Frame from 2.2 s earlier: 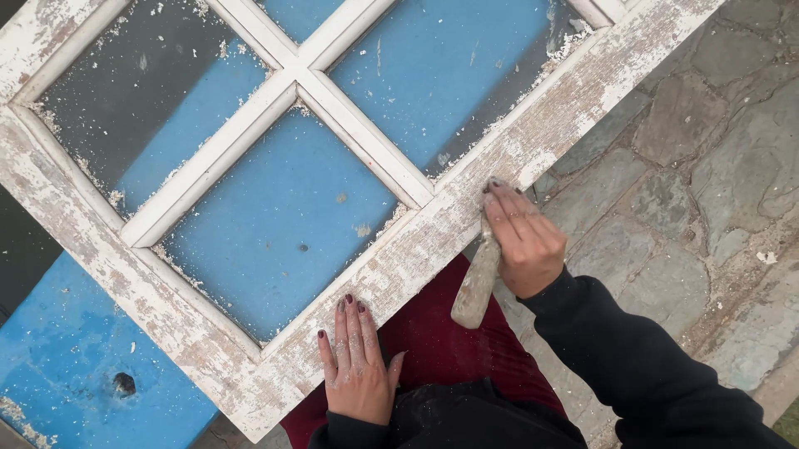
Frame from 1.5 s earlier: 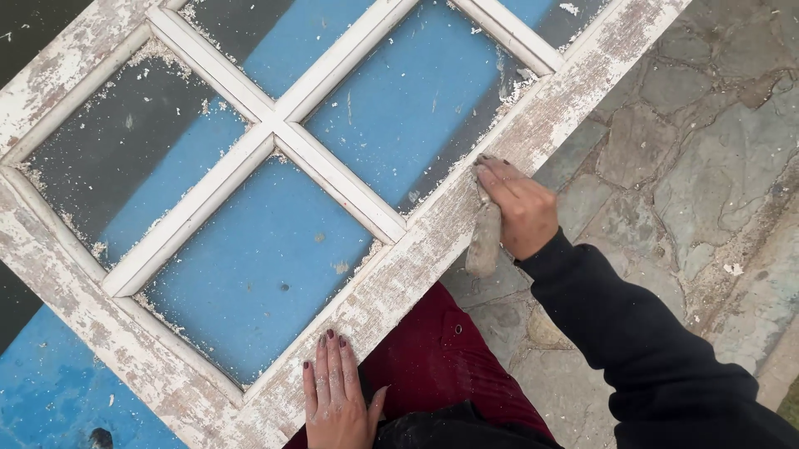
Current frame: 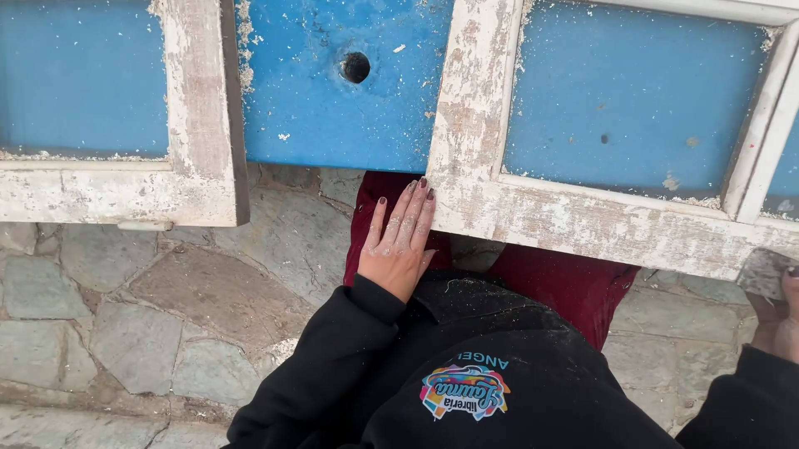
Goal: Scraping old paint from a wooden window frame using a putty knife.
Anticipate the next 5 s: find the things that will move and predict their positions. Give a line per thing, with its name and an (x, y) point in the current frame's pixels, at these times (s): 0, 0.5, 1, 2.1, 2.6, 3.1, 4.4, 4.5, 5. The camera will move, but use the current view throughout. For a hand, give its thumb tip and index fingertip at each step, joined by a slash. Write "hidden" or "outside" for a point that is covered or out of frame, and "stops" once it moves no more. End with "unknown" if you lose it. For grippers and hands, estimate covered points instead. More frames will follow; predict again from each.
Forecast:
paint-stained putty knife with wooden handle: (777, 279) (627, 295) (552, 264) (483, 258) (478, 250) (500, 254) (478, 192) (471, 188) (467, 190)
left hand: (433, 248)/(431, 193) (406, 251)/(399, 204) (396, 247)/(395, 206) (392, 250)/(399, 214) (391, 252)/(400, 218) (390, 245)/(397, 212) (417, 247)/(418, 213) stops
right hand: (768, 266)/(762, 270) (574, 267)/(562, 308) (516, 247)/(500, 272) (439, 231)/(433, 262) (439, 232)/(440, 261) (462, 236)/(458, 266) (454, 211)/(476, 236) (448, 208)/(467, 239) (445, 208)/(460, 227)

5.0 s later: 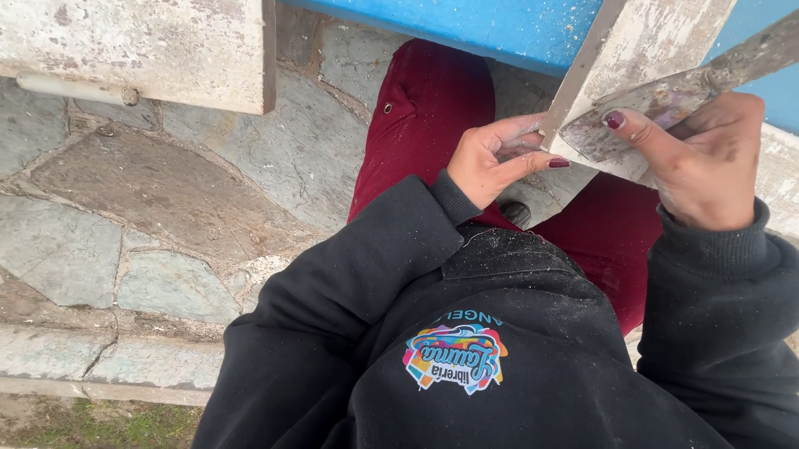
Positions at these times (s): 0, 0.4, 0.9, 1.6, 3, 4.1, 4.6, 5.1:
paint-stained putty knife with wooden handle: (693, 87) (701, 73) (694, 83) (675, 93) (678, 77) outside outside outside
left hand: (547, 170)/(551, 120) (547, 170)/(551, 121) (547, 168)/(551, 118) (545, 167)/(547, 118) (544, 165)/(546, 111) (585, 161)/(576, 66) (641, 201)/(716, 140) (655, 204)/(710, 153)
right hand: (623, 114)/(656, 146) (621, 114)/(645, 128) (622, 114)/(648, 129) (616, 149)/(629, 145) (604, 117)/(631, 116) (709, 163)/(705, 177) outside outside

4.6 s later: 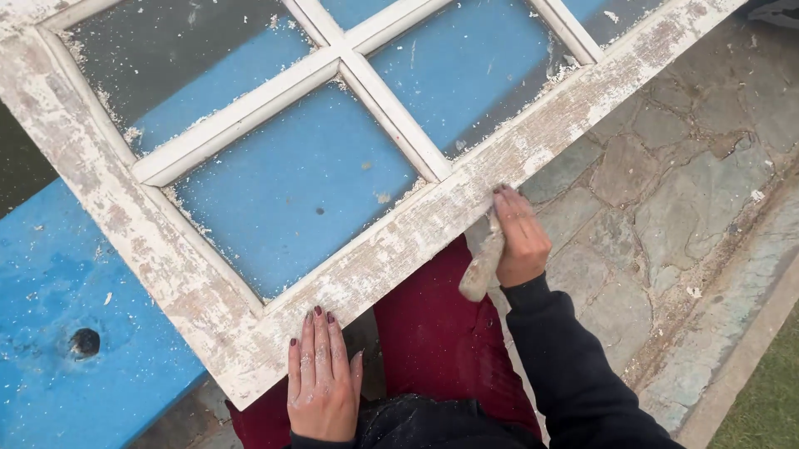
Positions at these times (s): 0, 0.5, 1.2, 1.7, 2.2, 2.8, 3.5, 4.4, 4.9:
paint-stained putty knife with wooden handle: (491, 246) (504, 233) (610, 123) (614, 124) (634, 106) (545, 202) (481, 264) (307, 373) (289, 371)
left hand: (357, 358)/(329, 319) (372, 343)/(346, 313) (352, 363)/(326, 342) (331, 364)/(315, 348) (319, 369)/(298, 356) (355, 358)/(341, 337) (370, 343)/(341, 304) (313, 396)/(286, 373) (297, 398)/(288, 372)
right hand: (489, 217)/(492, 199) (516, 182)/(517, 170) (592, 118)/(593, 104) (608, 119)/(614, 99) (631, 105)/(628, 78) (547, 156)/(545, 144) (475, 235)/(465, 216) (282, 351)/(250, 344) (283, 355)/(256, 339)

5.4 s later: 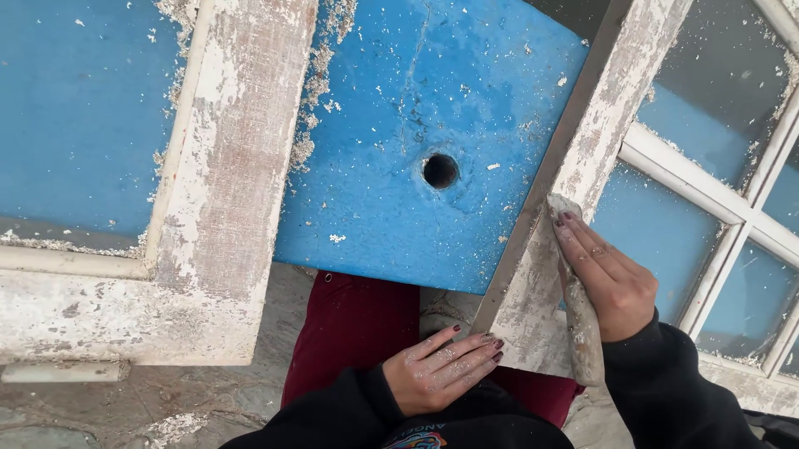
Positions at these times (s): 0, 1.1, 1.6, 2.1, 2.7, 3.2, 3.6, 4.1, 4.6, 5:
paint-stained putty knife with wooden handle: (576, 293) (572, 261) (596, 241) (614, 214) (557, 302) (562, 334) (587, 284) (467, 402) (499, 329) (518, 301)
left hand: (475, 376)/(495, 359) (479, 374)/(500, 356) (481, 382)/(502, 365) (482, 384)/(503, 369) (485, 376)/(503, 359) (491, 388)/(505, 373) (504, 386)/(501, 342) (474, 369)/(467, 350) (481, 381)/(474, 356) (486, 387)/(470, 355)
right hand: (568, 257)/(560, 228) (570, 216)/(563, 190) (592, 205)/(586, 173) (604, 184)/(599, 150) (554, 271)/(547, 242) (545, 296)/(541, 276) (580, 261)/(571, 235) (487, 379)/(477, 353) (524, 295)/(508, 265) (537, 278)/(524, 249)

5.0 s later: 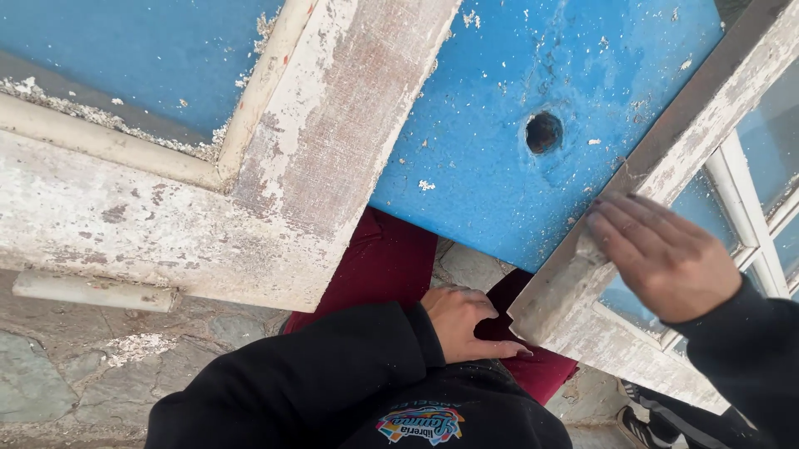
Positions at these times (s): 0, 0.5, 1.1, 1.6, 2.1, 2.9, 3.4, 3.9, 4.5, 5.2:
paint-stained putty knife with wooden handle: (577, 264) (566, 284) (635, 187) (697, 103) (716, 103) (750, 104) (741, 108) (740, 118) (753, 91) (763, 66)
left hand: (512, 350)/(486, 317) (522, 316)/(482, 322) (520, 326)/(491, 319) (517, 323)/(480, 322) (513, 311)/(472, 314) (543, 313)/(508, 316) (534, 313)/(516, 310) (537, 315)/(517, 311) (530, 315)/(511, 306) (509, 307)/(500, 303)
right hand: (605, 242)/(598, 209) (607, 232)/(590, 204) (655, 176)/(642, 149) (744, 74)/(728, 48) unknown

